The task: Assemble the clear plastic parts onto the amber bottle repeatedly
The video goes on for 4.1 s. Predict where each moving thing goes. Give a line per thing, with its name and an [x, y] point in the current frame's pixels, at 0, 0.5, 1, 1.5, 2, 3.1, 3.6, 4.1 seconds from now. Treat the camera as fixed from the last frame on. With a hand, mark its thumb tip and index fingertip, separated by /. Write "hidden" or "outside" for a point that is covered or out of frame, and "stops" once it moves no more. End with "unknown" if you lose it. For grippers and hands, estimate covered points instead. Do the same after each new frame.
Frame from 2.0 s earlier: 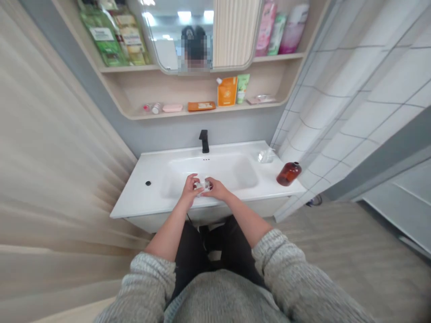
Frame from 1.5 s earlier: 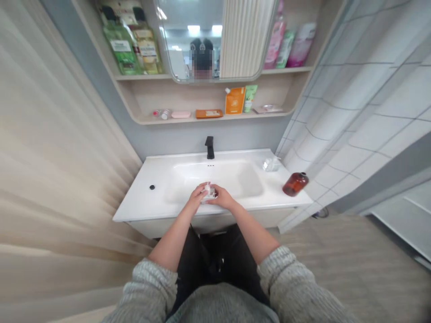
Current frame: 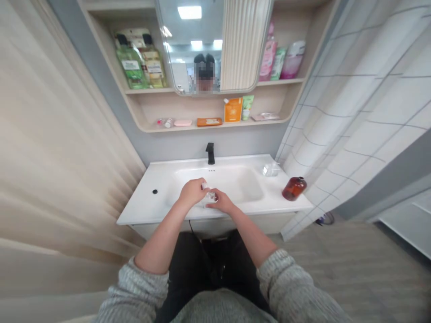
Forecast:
clear plastic bottle: [209, 197] [209, 197] [209, 197] [210, 197] [209, 196] [201, 195] stops
white pump head with tube: [205, 186] [200, 183] [135, 201] [146, 197] stops
amber bottle: [294, 188] [294, 188] [294, 188] [294, 188] [294, 188] [294, 188] [269, 182] [218, 187]
left hand: [208, 188]/[207, 187] [202, 187]/[202, 184] [143, 199]/[136, 202] [151, 199]/[145, 202] [189, 202]/[187, 192] [205, 203]/[200, 190] [205, 203]/[200, 190] [203, 200]/[197, 189]
right hand: [205, 206]/[208, 194] [205, 206]/[209, 193] [206, 206]/[209, 193] [206, 205]/[210, 193] [205, 207]/[209, 194] [286, 191]/[310, 186] [261, 187]/[270, 179] [216, 195]/[219, 182]

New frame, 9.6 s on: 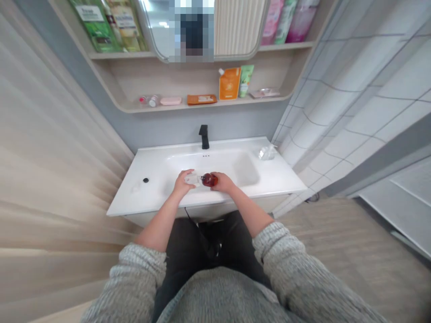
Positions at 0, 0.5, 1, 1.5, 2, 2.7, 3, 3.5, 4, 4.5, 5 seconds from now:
clear plastic bottle: [193, 179] [193, 177] [193, 175] [193, 173] [194, 172] [194, 171] stops
left hand: [196, 186]/[194, 171] [196, 184]/[195, 169] [195, 183]/[196, 168] [195, 182]/[196, 166] [195, 180]/[197, 165] [195, 179]/[199, 164] [195, 178]/[199, 163] stops

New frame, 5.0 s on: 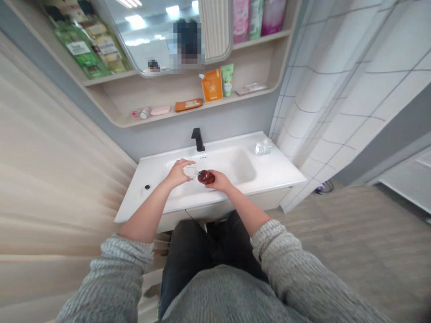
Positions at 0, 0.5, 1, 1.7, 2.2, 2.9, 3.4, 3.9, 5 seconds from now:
clear plastic bottle: [190, 171] [191, 171] [192, 169] [194, 168] [195, 167] [197, 166] [198, 165] [200, 165] [202, 165]
left hand: [190, 179]/[195, 164] [190, 178]/[196, 164] [190, 177]/[197, 163] [191, 174]/[200, 162] [194, 172]/[201, 162] [196, 170]/[204, 162] [197, 168]/[205, 160] [198, 168]/[207, 160] [201, 169]/[208, 161]

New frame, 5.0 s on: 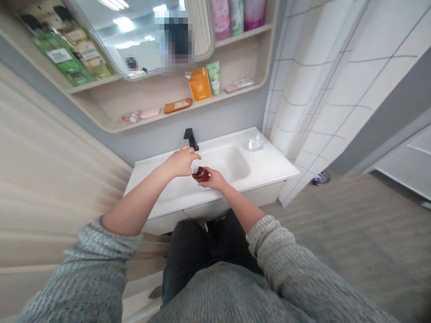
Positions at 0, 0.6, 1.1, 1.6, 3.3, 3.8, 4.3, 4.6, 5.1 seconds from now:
clear plastic bottle: [195, 165] [196, 164] [194, 164] [186, 169] [177, 185] [183, 185] [201, 179] stops
amber bottle: [201, 175] [201, 175] [201, 175] [202, 176] hidden [264, 157] stops
left hand: [193, 169]/[201, 161] [193, 169]/[202, 161] [191, 168]/[201, 160] [185, 175]/[192, 161] [184, 190]/[173, 182] [186, 190]/[178, 181] [184, 191]/[182, 182] [166, 188]/[165, 185] [139, 200]/[133, 199]

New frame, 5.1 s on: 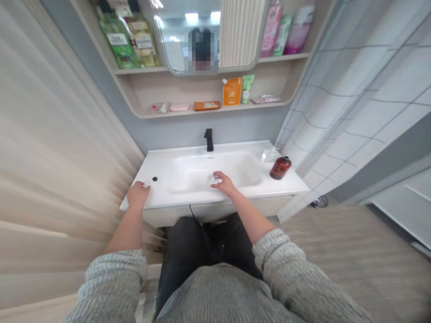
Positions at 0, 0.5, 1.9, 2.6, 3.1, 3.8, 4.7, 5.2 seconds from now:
clear plastic bottle: [213, 180] [214, 181] [213, 183] [214, 182] [214, 183] [213, 184] [147, 187] [138, 189]
white pump head with tube: [145, 185] [188, 176] [211, 178] [212, 178] hidden hidden [143, 184] [131, 186]
left hand: [150, 188]/[144, 185] [191, 175]/[190, 177] [210, 183]/[214, 177] [212, 181]/[213, 176] [213, 179]/[209, 176] [213, 181]/[217, 177] [156, 187]/[141, 184] [147, 189]/[127, 187]

